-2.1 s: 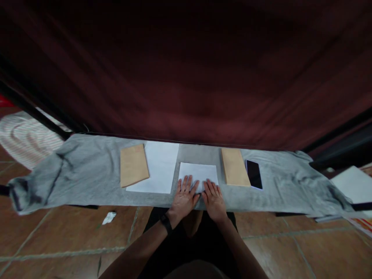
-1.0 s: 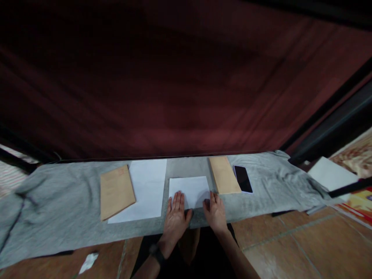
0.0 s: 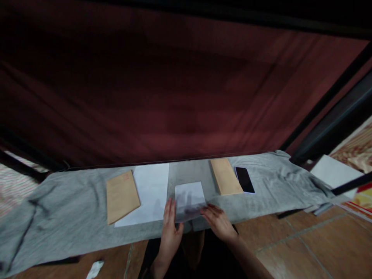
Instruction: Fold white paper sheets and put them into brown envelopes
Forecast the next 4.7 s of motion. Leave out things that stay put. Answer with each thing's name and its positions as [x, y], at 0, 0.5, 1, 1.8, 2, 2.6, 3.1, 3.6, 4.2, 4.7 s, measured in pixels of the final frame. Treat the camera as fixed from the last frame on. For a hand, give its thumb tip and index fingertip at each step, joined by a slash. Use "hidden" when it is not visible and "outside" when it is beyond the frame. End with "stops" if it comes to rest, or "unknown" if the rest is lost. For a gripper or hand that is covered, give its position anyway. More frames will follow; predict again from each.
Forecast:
left hand: [178, 219]/[175, 203] [180, 207]/[180, 205] [180, 203]/[178, 192] [190, 199]/[184, 188] [179, 193]/[171, 182] [188, 204]/[184, 191] [187, 205]/[183, 192] [202, 202]/[201, 189] [189, 202]/[185, 189] [188, 203]/[184, 190]
right hand: [204, 216]/[198, 214] [208, 202]/[205, 196] [206, 197]/[205, 186] [196, 203]/[193, 192] [194, 203]/[195, 191] [202, 202]/[203, 189] [193, 201]/[193, 190] [204, 202]/[202, 190] [202, 200]/[202, 188] [198, 207]/[200, 194]

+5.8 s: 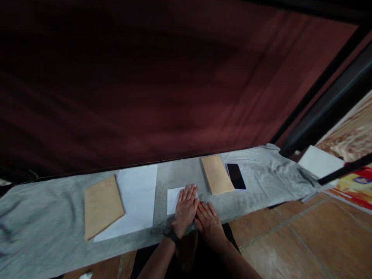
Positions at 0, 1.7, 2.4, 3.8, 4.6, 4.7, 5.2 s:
left hand: [195, 200]/[197, 189] [174, 200]/[173, 194] [170, 205]/[165, 190] [176, 213]/[173, 199] [178, 205]/[174, 193] [176, 207]/[171, 194] [176, 207]/[171, 194]
right hand: [196, 219]/[193, 208] [191, 208]/[188, 195] [200, 201]/[198, 195] [189, 204]/[188, 191] [192, 204]/[192, 191] [192, 204]/[192, 191] [185, 219]/[184, 204]

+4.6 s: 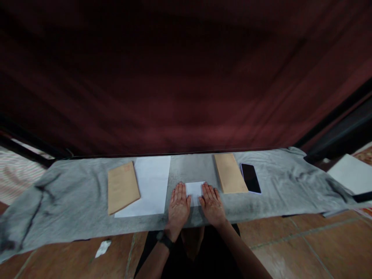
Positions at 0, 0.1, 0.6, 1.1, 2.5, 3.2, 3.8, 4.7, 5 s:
left hand: [188, 198]/[185, 185] [186, 199]/[182, 186] [186, 199]/[183, 186] [196, 213]/[197, 199] [190, 196]/[187, 184] [183, 197]/[181, 188] [185, 191]/[181, 182] unknown
right hand: [202, 198]/[203, 186] [202, 198]/[203, 186] [195, 212]/[195, 198] [203, 212]/[202, 197] [199, 197]/[199, 185] [199, 197]/[199, 186] [195, 205]/[194, 190] [212, 194]/[212, 188] [209, 195]/[206, 186]

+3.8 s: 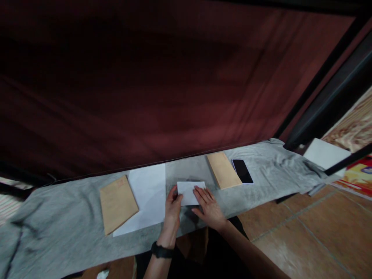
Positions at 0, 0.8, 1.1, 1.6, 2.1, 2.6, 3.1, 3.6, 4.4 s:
folded white paper sheet: [191, 193] [194, 195] [194, 196] [194, 195] [195, 196] [196, 196] [195, 196] [195, 196] [195, 184]
right hand: [195, 206]/[193, 192] [210, 192]/[209, 186] [207, 194]/[203, 186] [201, 199]/[198, 186] [203, 200]/[204, 186] [203, 212]/[200, 197] [205, 212]/[206, 196] [205, 213]/[208, 197] [202, 193]/[198, 192]

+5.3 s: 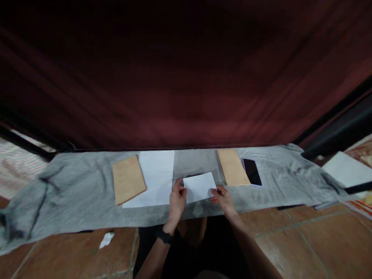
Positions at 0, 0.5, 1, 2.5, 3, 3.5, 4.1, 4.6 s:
left hand: [185, 189]/[183, 179] [202, 196]/[203, 185] [205, 199]/[206, 188] [198, 199]/[194, 185] [175, 191]/[170, 181] [168, 189]/[165, 183] [179, 189]/[174, 182] [198, 206]/[198, 191]
right hand: [211, 187]/[211, 190] [211, 190]/[211, 192] [212, 189]/[212, 192] [202, 194]/[200, 184] stops

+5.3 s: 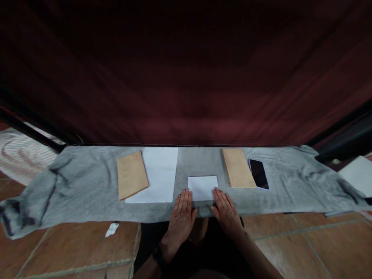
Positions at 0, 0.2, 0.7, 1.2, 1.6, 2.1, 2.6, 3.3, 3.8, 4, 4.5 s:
folded white paper sheet: [203, 188] [202, 188] [202, 188] [202, 188] [202, 187] [200, 188] [208, 178] [200, 185] stops
left hand: [193, 209]/[192, 193] [195, 207]/[194, 191] [203, 196]/[205, 181] [194, 194]/[194, 180] [191, 194]/[190, 181] [193, 190]/[187, 178] [190, 183]/[190, 178] [187, 188]/[182, 173] [186, 191]/[191, 180] [194, 194]/[199, 184] [209, 211]/[204, 192]
right hand: [213, 207]/[213, 192] [213, 207]/[214, 192] [205, 194]/[204, 182] [205, 191]/[207, 179] [208, 191]/[212, 178] [209, 190]/[212, 178] [211, 186]/[206, 178] [215, 190]/[214, 181] [214, 190]/[213, 182] stops

